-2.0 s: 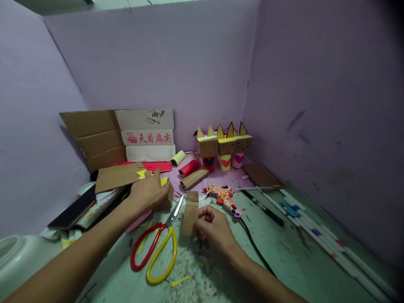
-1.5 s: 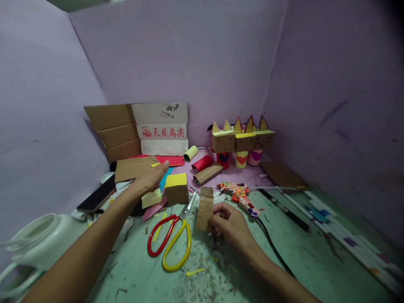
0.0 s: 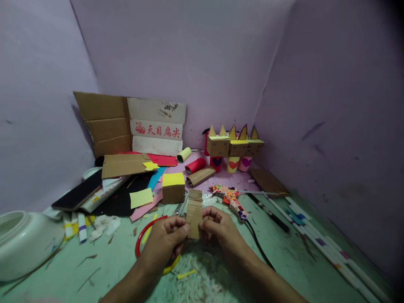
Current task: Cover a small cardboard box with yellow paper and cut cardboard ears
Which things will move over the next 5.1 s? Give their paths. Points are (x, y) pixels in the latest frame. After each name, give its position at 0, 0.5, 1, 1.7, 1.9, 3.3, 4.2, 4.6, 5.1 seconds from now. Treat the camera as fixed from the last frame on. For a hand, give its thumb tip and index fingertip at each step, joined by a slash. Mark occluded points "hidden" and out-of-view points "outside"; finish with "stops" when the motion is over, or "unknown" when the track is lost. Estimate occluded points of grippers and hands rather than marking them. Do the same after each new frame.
left hand: (194, 223)/(190, 231) (195, 235)/(190, 232) (194, 236)/(186, 235) (195, 232)/(186, 236) (196, 232)/(186, 236) (195, 235)/(189, 239) (190, 224)/(190, 237) (192, 227)/(191, 241) (194, 237)/(200, 244)
right hand: (200, 224)/(201, 218) (198, 228)/(200, 220) (197, 228)/(201, 225) (198, 228)/(201, 225) (197, 228)/(200, 226) (194, 226)/(205, 228) (197, 217)/(198, 218) (193, 219)/(197, 222) (194, 222)/(204, 226)

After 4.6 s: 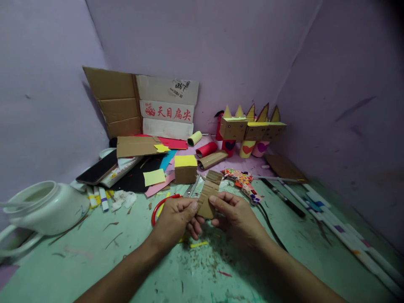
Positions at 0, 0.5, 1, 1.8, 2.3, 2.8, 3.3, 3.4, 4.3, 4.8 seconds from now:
left hand: (207, 203)/(205, 216) (209, 213)/(214, 220) (210, 215)/(212, 216) (203, 203)/(203, 217) (209, 216)/(202, 221) (204, 214)/(198, 217) (205, 215)/(199, 218) (205, 214)/(199, 217) (207, 217)/(202, 216) (210, 223)/(207, 223)
right hand: (207, 197)/(211, 200) (209, 199)/(217, 204) (209, 200)/(217, 206) (207, 205)/(210, 206) (205, 207)/(208, 209) (206, 204)/(211, 209) (207, 207)/(210, 206) (206, 208)/(210, 206) (206, 212)/(205, 206) (209, 205)/(209, 199)

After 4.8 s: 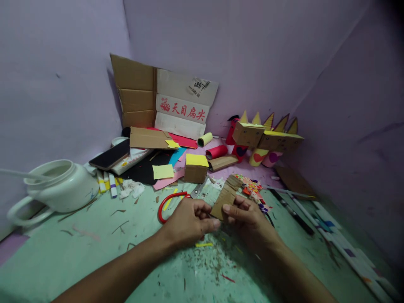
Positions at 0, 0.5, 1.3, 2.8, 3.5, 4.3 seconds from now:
left hand: (220, 224)/(217, 223) (214, 219)/(208, 224) (217, 216)/(208, 222) (209, 206)/(205, 220) (213, 204)/(204, 219) (209, 206)/(204, 220)
right hand: (222, 206)/(220, 201) (219, 211)/(218, 208) (218, 209)/(222, 210) (221, 196)/(217, 201) (218, 202)/(222, 207) (218, 206)/(226, 209)

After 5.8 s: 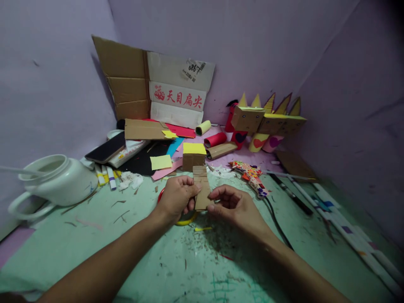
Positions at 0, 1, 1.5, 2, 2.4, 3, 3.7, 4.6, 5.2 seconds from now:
brown cardboard strip: (202, 188) (204, 186) (205, 186) (207, 189) (213, 188) (217, 187) (227, 180) (258, 165) (267, 166)
red and yellow scissors: (177, 210) (177, 210) (177, 210) (177, 210) (177, 210) (177, 210) (177, 210) (196, 184) (205, 193)
left hand: (201, 185)/(196, 190) (206, 183)/(203, 188) (205, 183)/(202, 188) (206, 187)/(204, 190) (206, 182)/(206, 188) (215, 204)/(205, 207) (201, 188)/(196, 191) (193, 200)/(195, 181) (201, 203)/(209, 182)
right hand: (204, 211)/(210, 199) (207, 210)/(211, 198) (207, 211)/(211, 198) (209, 204)/(212, 197) (211, 203)/(213, 199) (214, 201)/(211, 194) (224, 187)/(229, 191) (253, 169)/(246, 165) (259, 173)/(250, 172)

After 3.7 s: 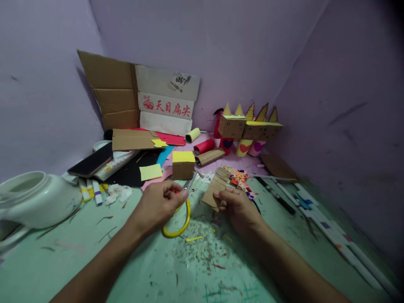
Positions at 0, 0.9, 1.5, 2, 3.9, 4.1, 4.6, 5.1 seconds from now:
brown cardboard strip: (216, 188) (242, 172) (249, 173) (241, 181) (227, 187) stops
red and yellow scissors: (182, 200) (185, 194) (194, 202) (195, 208) hidden (194, 210) (194, 212) (194, 214)
left hand: (191, 198)/(186, 201) (183, 210)/(185, 190) (191, 212)/(199, 190) (190, 223)/(203, 197) unknown
right hand: (213, 195)/(218, 198) (238, 176)/(231, 173) (243, 180)/(235, 179) (232, 189)/(231, 196) (222, 196)/(225, 202) (222, 195)/(224, 202) (223, 194)/(228, 204) (223, 194)/(223, 199)

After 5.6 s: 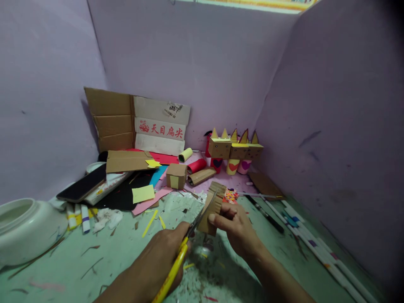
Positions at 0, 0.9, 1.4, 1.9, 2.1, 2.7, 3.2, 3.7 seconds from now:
brown cardboard strip: (211, 209) (197, 231) (192, 228) (194, 216) (204, 204) (225, 192) (213, 203) (212, 202)
red and yellow scissors: (187, 236) (160, 215) (166, 220) (166, 222) (167, 220) (182, 232) (186, 231) (188, 229)
left hand: (190, 245)/(192, 247) (183, 221)/(173, 205) (187, 230)/(178, 210) (188, 219)/(174, 206) (181, 209)/(178, 208) (186, 246)/(195, 225) (187, 239)/(198, 216) (186, 240)/(193, 229)
right hand: (209, 218)/(209, 223) (196, 245)/(194, 247) (198, 239)/(201, 238) (196, 220)/(196, 216) (209, 208)/(209, 206) (230, 196)/(231, 194) (215, 206)/(216, 200) (212, 207)/(216, 200)

